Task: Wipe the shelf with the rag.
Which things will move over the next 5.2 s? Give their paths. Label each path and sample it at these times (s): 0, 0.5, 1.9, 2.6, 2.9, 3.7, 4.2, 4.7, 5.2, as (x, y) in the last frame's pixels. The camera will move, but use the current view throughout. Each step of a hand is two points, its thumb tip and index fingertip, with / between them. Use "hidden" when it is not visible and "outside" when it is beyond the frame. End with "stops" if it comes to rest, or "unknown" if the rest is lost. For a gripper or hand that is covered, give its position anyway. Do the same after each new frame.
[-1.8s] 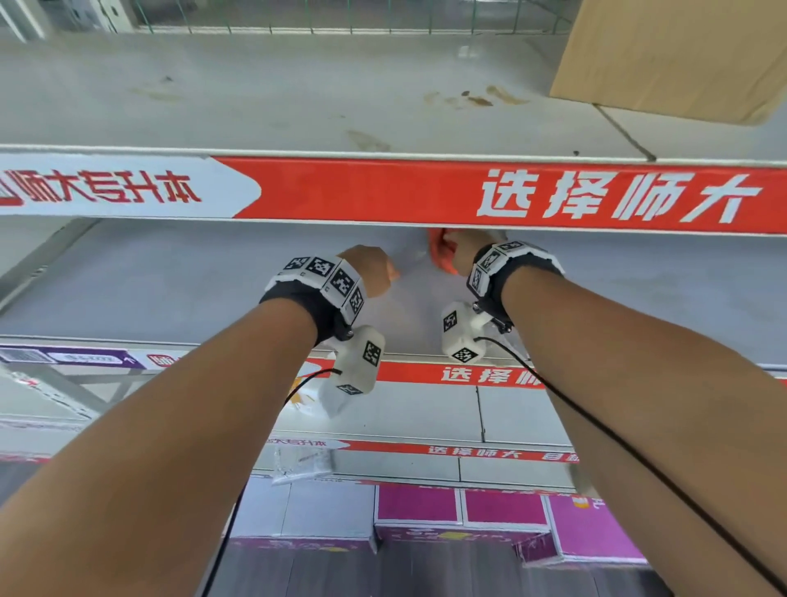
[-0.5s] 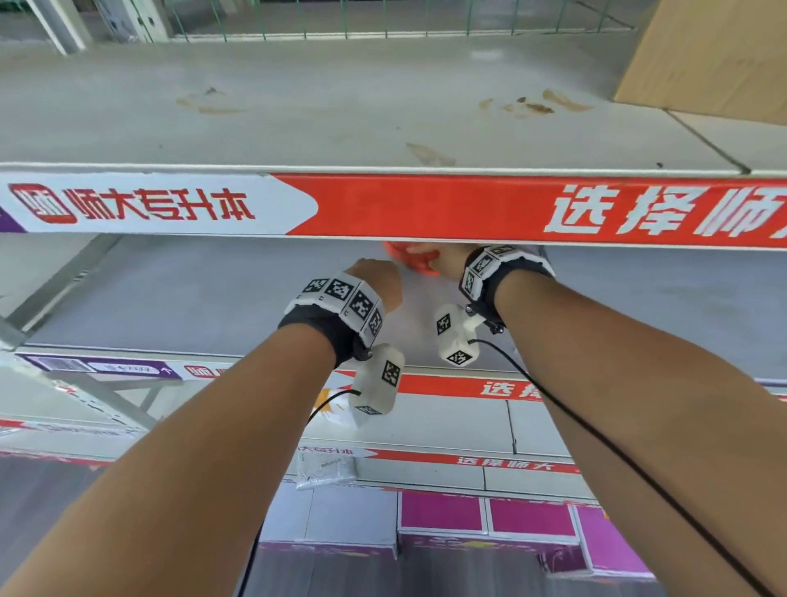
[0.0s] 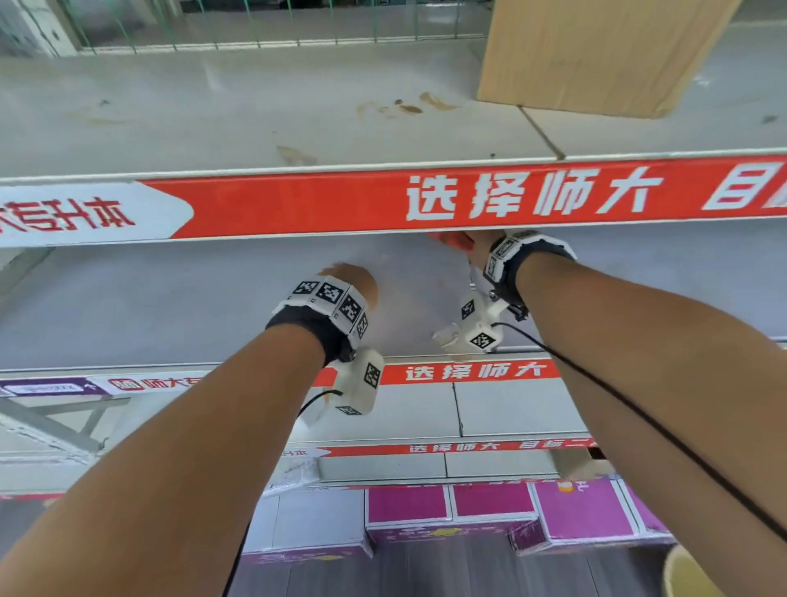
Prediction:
red rag: (445, 250) (557, 245) (697, 308) (687, 324) (639, 337) (642, 371) outside outside outside

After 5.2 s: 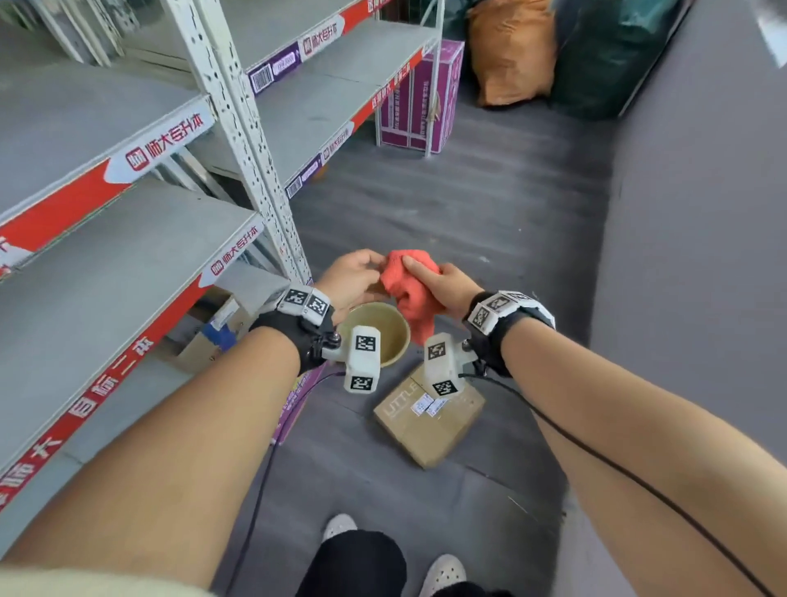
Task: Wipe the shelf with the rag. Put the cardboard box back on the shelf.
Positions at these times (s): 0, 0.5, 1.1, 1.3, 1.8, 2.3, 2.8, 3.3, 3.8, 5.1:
red rag: (411, 289) (439, 357) (444, 425) (445, 432) (445, 442) (449, 449) (449, 426) (427, 365) (369, 309) outside
flat cardboard box printed LITTLE: (428, 416) (428, 416) (428, 416) (428, 416) (431, 409) (444, 411) (437, 388) (404, 339) (310, 290) outside
left hand: (383, 284)/(394, 270) (387, 345)/(397, 340) (387, 402)/(388, 392) (385, 410)/(381, 397) (388, 417)/(380, 411) (414, 409)/(402, 404) (411, 393)/(399, 380) (373, 343)/(357, 330) (253, 313)/(223, 302) outside
right hand: (397, 256)/(420, 270) (440, 340)/(449, 349) (451, 421)/(447, 423) (448, 424)/(451, 429) (448, 431)/(450, 439) (447, 442)/(442, 445) (450, 418)/(450, 416) (436, 350)/(444, 354) (367, 283)/(384, 286) outside

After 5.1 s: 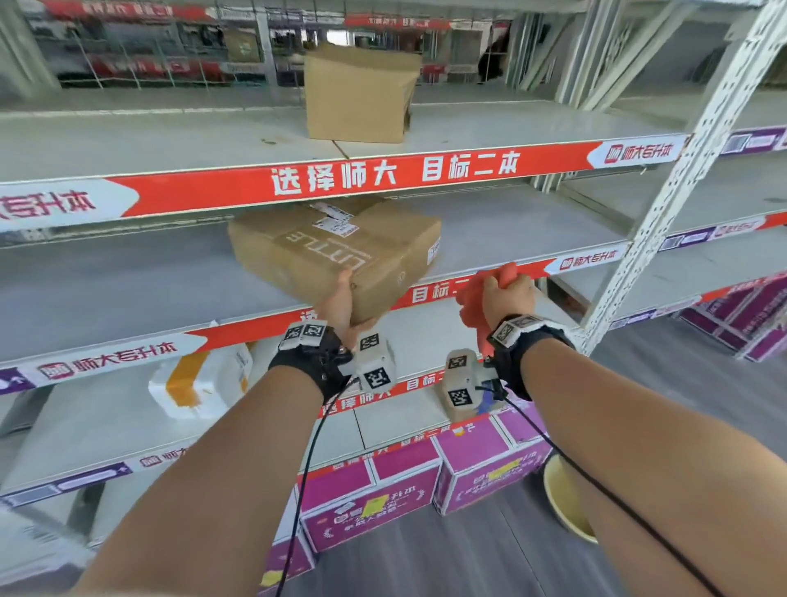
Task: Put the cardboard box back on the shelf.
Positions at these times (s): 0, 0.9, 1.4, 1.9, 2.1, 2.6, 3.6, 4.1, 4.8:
red rag: (477, 303) (431, 283) (436, 274) (436, 295) (433, 311) (441, 302) (388, 292) (408, 307) (486, 358)
flat cardboard box printed LITTLE: (336, 250) (354, 244) (354, 242) (348, 242) (348, 244) (360, 237) (302, 246) (307, 245) (295, 252)
left hand: (353, 263)/(353, 286) (272, 228)/(227, 227) (282, 224)/(243, 225) (320, 237)/(294, 226) (331, 236)/(301, 227) (317, 232)/(297, 221) (233, 250)/(196, 252) (297, 276)/(320, 226) (408, 320)/(431, 315)
right hand: (494, 279)/(513, 282) (433, 267)/(410, 245) (438, 254)/(413, 238) (422, 262)/(423, 276) (402, 291)/(412, 303) (430, 259)/(447, 275) (377, 260)/(388, 258) (402, 273)/(422, 257) (491, 325)/(491, 337)

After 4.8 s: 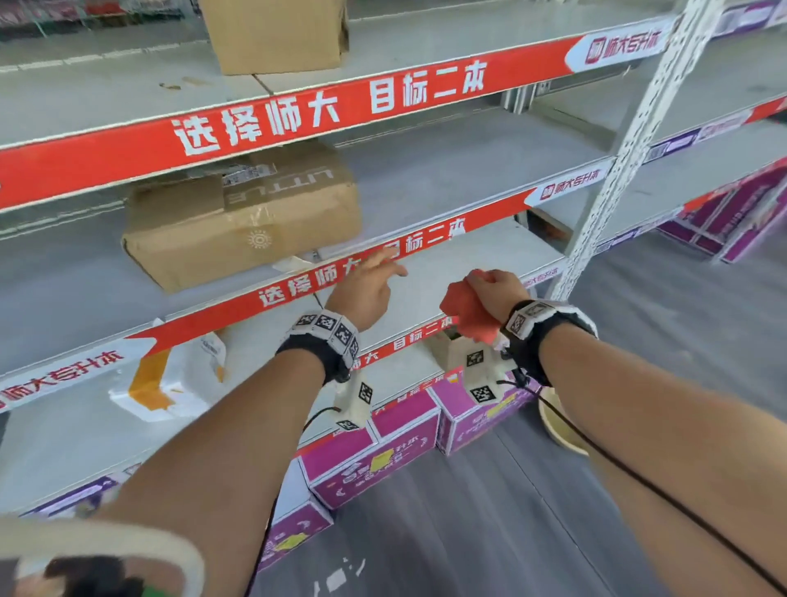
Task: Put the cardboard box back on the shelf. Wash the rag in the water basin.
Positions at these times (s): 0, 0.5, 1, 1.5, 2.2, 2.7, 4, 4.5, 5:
red rag: (469, 310) (718, 350) (739, 327) (686, 313) (589, 410) (576, 415) (583, 416) stops
left hand: (377, 283)/(402, 273) (624, 318)/(647, 320) (733, 305)/(725, 314) (701, 307)/(679, 310) (572, 403)/(571, 395) (571, 428)/(575, 416) (569, 412)/(573, 400) (585, 420)/(585, 418) (591, 413)/(593, 410)
right hand: (469, 275)/(472, 286) (744, 329)/(737, 340) (756, 303)/(748, 318) (691, 313)/(683, 308) (605, 409)/(600, 407) (585, 424)/(582, 421) (591, 414)/(591, 415) (583, 408)/(575, 418) (587, 415)/(586, 413)

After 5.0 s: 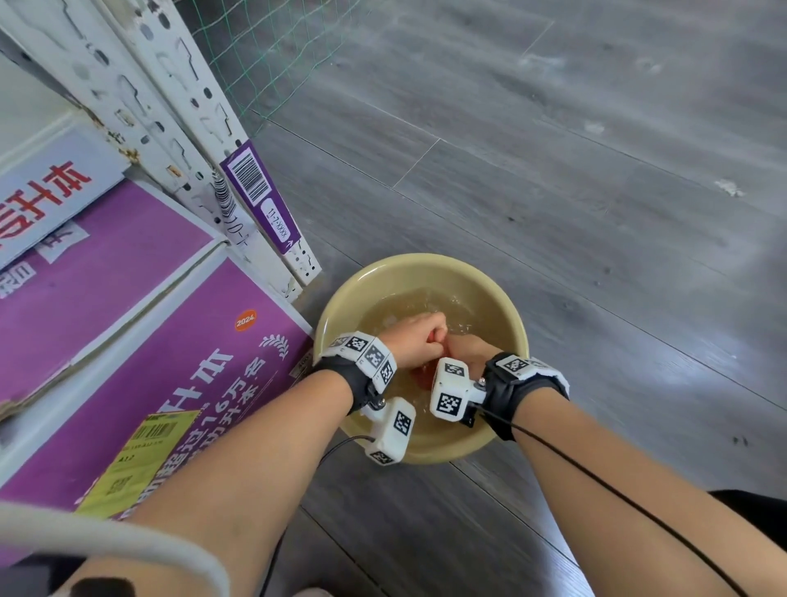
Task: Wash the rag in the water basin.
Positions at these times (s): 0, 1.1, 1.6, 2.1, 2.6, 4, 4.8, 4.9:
red rag: (432, 359) (426, 308) (426, 284) (425, 307) (416, 336) (409, 311) (350, 149) (269, 19)
left hand: (437, 344)/(436, 341) (414, 317)/(429, 300) (415, 281)/(415, 257) (367, 310)/(405, 275) (384, 329)/(427, 275) (399, 330)/(414, 339) (384, 202)/(361, 127) (296, 49)/(300, 8)
right hand: (436, 345)/(429, 346) (440, 277)/(423, 317) (466, 261)/(419, 300) (416, 306)/(416, 325) (415, 337)/(401, 345) (418, 315)/(410, 313) (365, 128)/(354, 154) (306, 5)/outside

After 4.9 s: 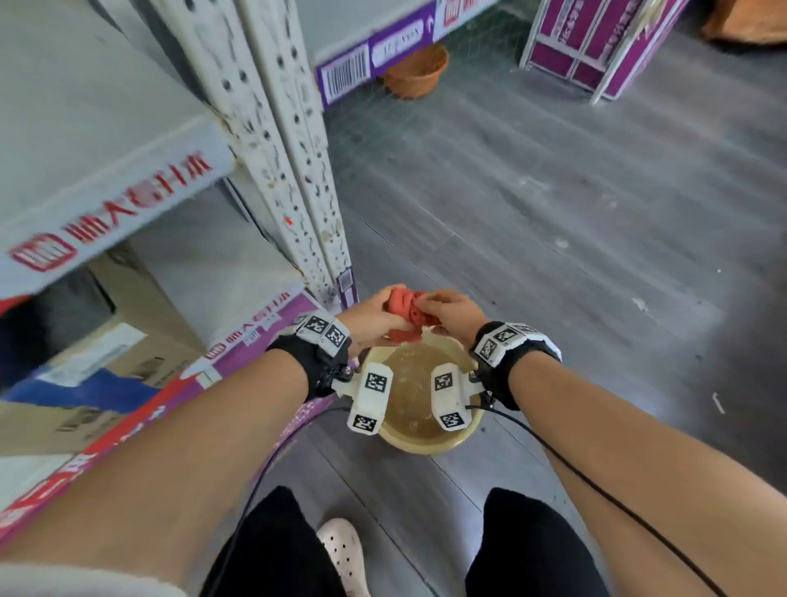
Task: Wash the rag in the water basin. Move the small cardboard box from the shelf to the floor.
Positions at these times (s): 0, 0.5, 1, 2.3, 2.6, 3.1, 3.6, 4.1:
red rag: (407, 310) (275, 203) hidden hidden hidden hidden hidden hidden
left hand: (418, 336)/(412, 294) (260, 53)/(254, 132) unknown
right hand: (417, 304)/(416, 308) (399, 71)/(375, 138) unknown

